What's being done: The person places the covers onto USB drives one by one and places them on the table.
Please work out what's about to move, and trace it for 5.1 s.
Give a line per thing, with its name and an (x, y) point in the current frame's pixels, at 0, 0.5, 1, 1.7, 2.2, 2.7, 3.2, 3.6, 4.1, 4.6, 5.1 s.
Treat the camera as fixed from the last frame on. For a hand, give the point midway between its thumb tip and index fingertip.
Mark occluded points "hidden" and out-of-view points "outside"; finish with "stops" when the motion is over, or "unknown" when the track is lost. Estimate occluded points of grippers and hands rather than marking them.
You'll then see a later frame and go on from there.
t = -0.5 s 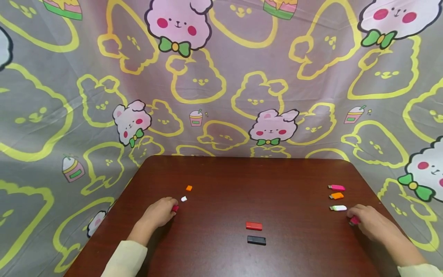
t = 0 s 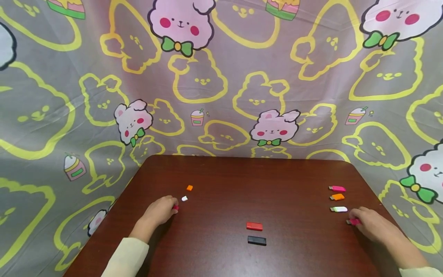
pink USB cap: (176, 207) (181, 206) (196, 209) (211, 211) (222, 211) (232, 212) (239, 213) (242, 212) (246, 212) stops
pink USB drive: (354, 222) (342, 218) (326, 216) (310, 215) (297, 214) (285, 213) (274, 213) (266, 212) (260, 212) stops
left hand: (175, 212) (182, 211) (196, 212) (210, 215) (221, 214) (231, 215) (237, 216) (242, 216) (246, 216) stops
right hand: (354, 223) (343, 221) (327, 220) (311, 220) (298, 218) (286, 218) (274, 216) (267, 216) (261, 216) stops

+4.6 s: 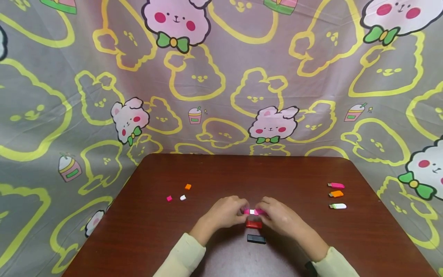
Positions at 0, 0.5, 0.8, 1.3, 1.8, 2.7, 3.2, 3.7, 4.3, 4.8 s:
left hand: (247, 215) (248, 215) (249, 215) (251, 213) (248, 210) (245, 211) (246, 213) (242, 210) (226, 208) (209, 206)
right hand: (258, 216) (257, 216) (256, 216) (256, 214) (253, 213) (257, 214) (258, 215) (259, 213) (278, 210) (299, 209)

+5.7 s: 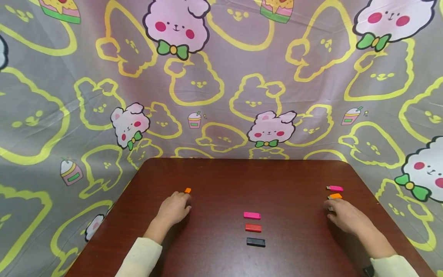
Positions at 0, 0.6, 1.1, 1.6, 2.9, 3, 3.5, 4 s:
white USB cap: hidden hidden (182, 202) (182, 200) (189, 199) (191, 200) (200, 202) (209, 205)
white USB drive: (335, 208) (335, 209) (335, 209) (334, 210) (328, 211) (326, 210) (314, 208) (306, 208)
left hand: (190, 206) (186, 207) (181, 205) (182, 203) (187, 202) (190, 203) (200, 205) (209, 208)
right hand: (327, 212) (334, 212) (336, 210) (336, 212) (330, 215) (327, 215) (315, 213) (307, 212)

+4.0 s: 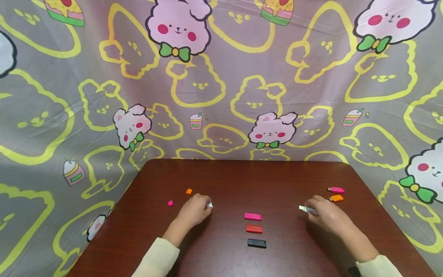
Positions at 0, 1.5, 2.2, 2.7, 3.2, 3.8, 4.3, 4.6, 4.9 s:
white USB cap: (210, 205) (233, 210) (241, 212) (244, 213) (247, 214) (249, 214) stops
white USB drive: (307, 209) (280, 210) (272, 212) (265, 213) (260, 214) stops
left hand: (210, 208) (234, 212) (241, 215) (245, 216) (247, 217) (249, 218) (252, 218) stops
right hand: (308, 213) (282, 213) (273, 216) (267, 216) (262, 217) stops

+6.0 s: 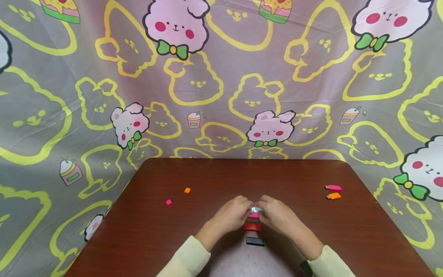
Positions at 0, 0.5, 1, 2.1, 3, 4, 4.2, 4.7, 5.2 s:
white USB cap: (253, 209) (252, 205) (250, 202) (249, 204) stops
left hand: (252, 210) (251, 205) (248, 202) (247, 206) (228, 196) (199, 192) (197, 192) (194, 193) (192, 192)
right hand: (257, 211) (256, 207) (256, 204) (254, 206) (275, 202) (312, 201) (318, 201) (328, 201) (332, 198)

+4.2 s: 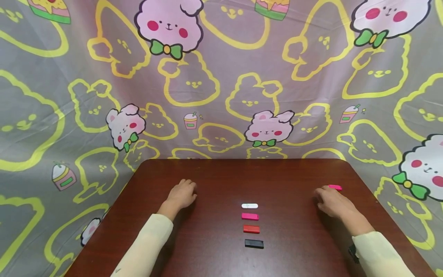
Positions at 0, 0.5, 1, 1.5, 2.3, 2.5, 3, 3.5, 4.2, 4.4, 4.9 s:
orange USB cap: hidden hidden hidden (187, 192) (188, 190) (191, 190) (197, 192) (207, 192) (222, 196) (226, 197) (234, 199)
orange USB drive: (334, 196) (332, 196) (331, 196) (331, 196) (327, 197) (323, 196) (308, 196) (296, 198) (279, 199) (276, 199) (269, 200)
left hand: (195, 194) (192, 194) (189, 194) (186, 194) (189, 194) (191, 193) (198, 195) (208, 193) (224, 195) (229, 198) (236, 203)
right hand: (318, 202) (328, 201) (332, 199) (335, 197) (329, 199) (324, 199) (309, 199) (297, 200) (280, 201) (277, 201) (270, 202)

